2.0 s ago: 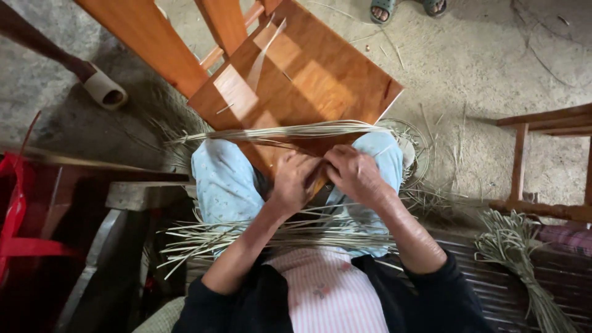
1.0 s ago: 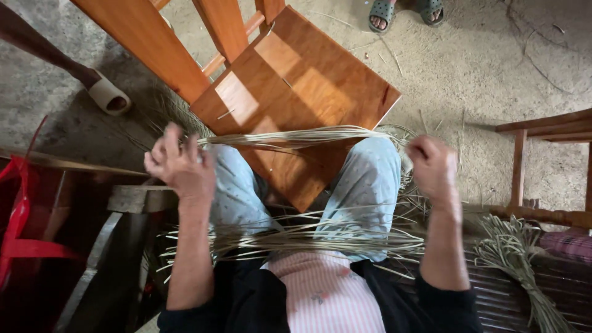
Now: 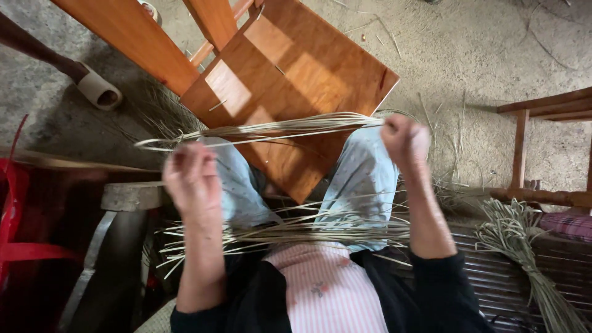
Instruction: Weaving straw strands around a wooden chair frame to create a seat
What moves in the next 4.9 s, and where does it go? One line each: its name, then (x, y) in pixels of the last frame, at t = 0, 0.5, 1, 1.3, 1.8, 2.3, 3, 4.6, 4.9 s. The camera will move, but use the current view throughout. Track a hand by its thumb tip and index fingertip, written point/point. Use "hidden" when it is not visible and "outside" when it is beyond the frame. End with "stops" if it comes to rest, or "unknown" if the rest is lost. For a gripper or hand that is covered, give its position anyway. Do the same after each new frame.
thin pale straw strand: (282, 137) (289, 174) (301, 163) (309, 164) (341, 160) (312, 173) (316, 167) (335, 182) (341, 180)
left hand: (206, 146)/(195, 150) (303, 184)/(300, 179) (298, 161)/(307, 157) (263, 136)/(265, 140) (314, 147)/(311, 149) (301, 136)/(298, 138) (266, 122)/(262, 124) (342, 190)/(339, 161) (344, 186)/(344, 180)
right hand: (384, 126)/(386, 125) (306, 179)/(301, 183) (302, 176)/(300, 171) (339, 190)/(334, 189) (367, 154)/(365, 141) (328, 175)/(338, 189) (356, 173)/(355, 179) (347, 190)/(343, 183) (351, 185)/(342, 169)

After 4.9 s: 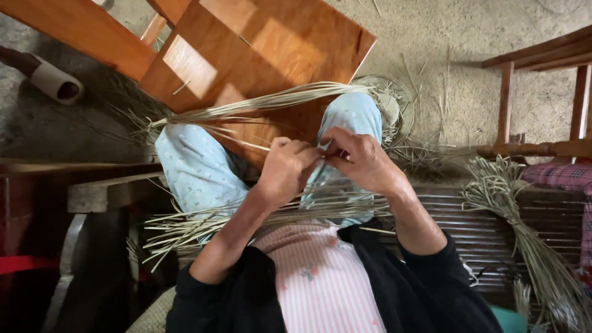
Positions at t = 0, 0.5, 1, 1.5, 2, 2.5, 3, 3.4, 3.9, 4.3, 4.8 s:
thin pale straw strand: (319, 157) (297, 162) (284, 199) hidden hidden hidden hidden hidden hidden hidden hidden
thin pale straw strand: hidden hidden hidden hidden hidden hidden hidden (260, 113) (337, 88) (270, 115) (252, 133)
left hand: (323, 162)/(322, 156) (223, 169)/(226, 167) (183, 216)/(184, 205) (264, 171)/(263, 167) (269, 168)/(267, 167) (258, 149)/(254, 136) (258, 119)/(257, 116) (260, 123)/(261, 122) (223, 107)/(231, 111) (263, 133)/(279, 130) (274, 138)/(281, 141)
right hand: (330, 161)/(319, 145) (375, 164)/(369, 155) (396, 160)/(392, 153) (284, 89)/(287, 89) (284, 91)/(290, 88) (289, 103)/(293, 108) (280, 112)/(282, 112) (265, 123)/(266, 120) (442, 71)/(443, 89) (310, 132)/(309, 127) (285, 149)/(287, 142)

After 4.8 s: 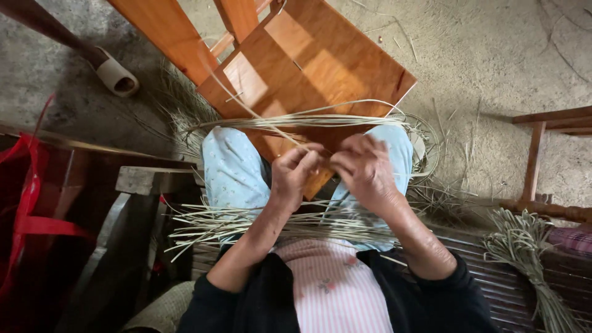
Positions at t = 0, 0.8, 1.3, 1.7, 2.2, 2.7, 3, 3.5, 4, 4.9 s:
thin pale straw strand: (301, 146) (330, 160) (333, 179) (331, 167) (325, 155) (322, 159) (304, 167) (327, 148) (324, 154) (329, 165)
left hand: (319, 154)/(325, 158) (245, 109)/(244, 115) (331, 147)/(329, 144) (292, 115)/(293, 121) (222, 110)/(219, 122) (181, 124)/(180, 127) (151, 134)/(151, 139) (176, 130)/(109, 148) (335, 172)/(321, 178) (333, 167)/(328, 165)
right hand: (328, 165)/(330, 159) (416, 188)/(413, 184) (341, 166)/(337, 155) (374, 175)/(372, 179) (454, 158)/(447, 153) (484, 182)/(479, 182) (453, 182)/(448, 181) (382, 180)/(380, 180) (333, 167)/(328, 164) (337, 163)/(331, 161)

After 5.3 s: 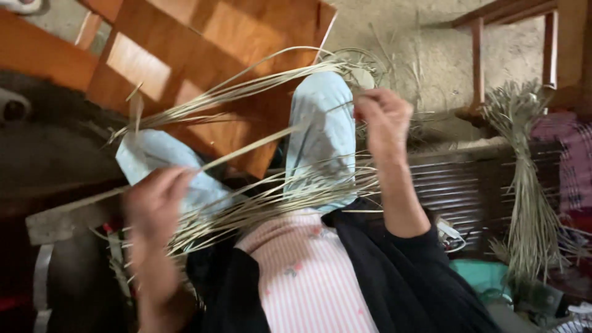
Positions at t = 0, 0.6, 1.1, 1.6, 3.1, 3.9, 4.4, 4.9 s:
thin pale straw strand: (264, 142) (255, 198) hidden hidden hidden hidden hidden hidden
thin pale straw strand: hidden hidden (250, 76) (280, 73) (236, 103) (218, 118) (217, 143) (245, 171)
left hand: (192, 173)/(194, 171) (180, 219)/(178, 211) (217, 144)/(191, 111) (227, 139)/(216, 121) (226, 133)/(222, 122) (70, 175)/(80, 178) (232, 150)/(226, 153) (217, 145)/(223, 151)
right hand: (358, 101)/(355, 100) (335, 70)/(325, 68) (265, 72)/(270, 72) (399, 26)/(395, 15) (293, 124)/(290, 128) (331, 79)/(329, 78) (247, 149)/(235, 137) (264, 176)/(262, 174)

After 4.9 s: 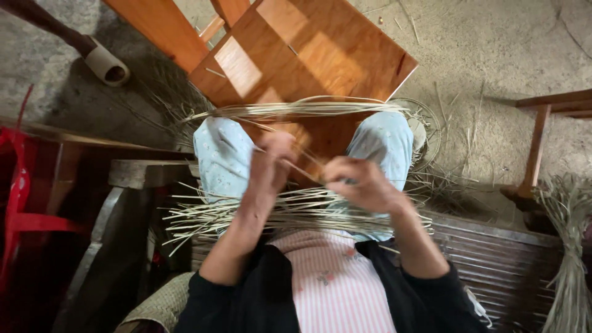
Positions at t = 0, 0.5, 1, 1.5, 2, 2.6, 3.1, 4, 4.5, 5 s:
thin pale straw strand: (310, 176) (334, 150) (325, 171) (324, 162) (308, 158) (317, 165) (317, 171) (308, 202) hidden hidden
left hand: (291, 147)/(294, 154) (300, 136)/(297, 141) (321, 133)/(319, 134) (292, 121)/(291, 128) (238, 119)/(188, 113) (298, 167)/(289, 169) (290, 165)/(286, 165) (310, 200)/(305, 180) (328, 217)/(319, 199) (305, 152)/(302, 131)
right hand: (329, 185)/(327, 183) (419, 142)/(416, 132) (334, 165)/(330, 163) (343, 168)/(338, 168) (356, 169)/(353, 168) (360, 170)/(347, 151) (351, 175)/(344, 172) (397, 174)/(395, 165) (314, 112)/(318, 112) (317, 127)/(320, 126)

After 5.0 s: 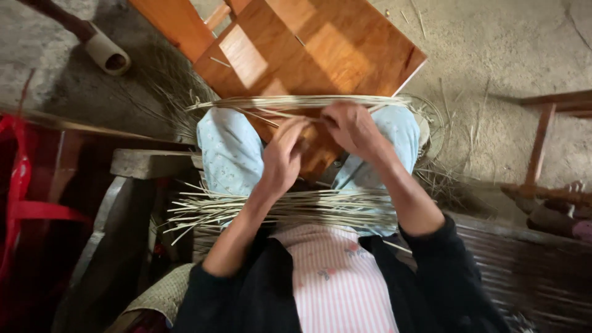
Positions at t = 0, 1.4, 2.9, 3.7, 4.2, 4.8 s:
thin pale straw strand: (310, 118) (316, 137) (354, 128) (313, 120) (325, 148) (314, 124)
left hand: (311, 145)/(309, 123) (313, 139)/(315, 144) (326, 143)/(326, 142) (227, 107)/(235, 109) (328, 147)/(326, 139) (248, 122)/(247, 135)
right hand: (324, 120)/(327, 119) (358, 127)/(345, 108) (423, 107)/(425, 107) (389, 135)/(387, 134) (339, 152)/(338, 147) (383, 128)/(381, 126)

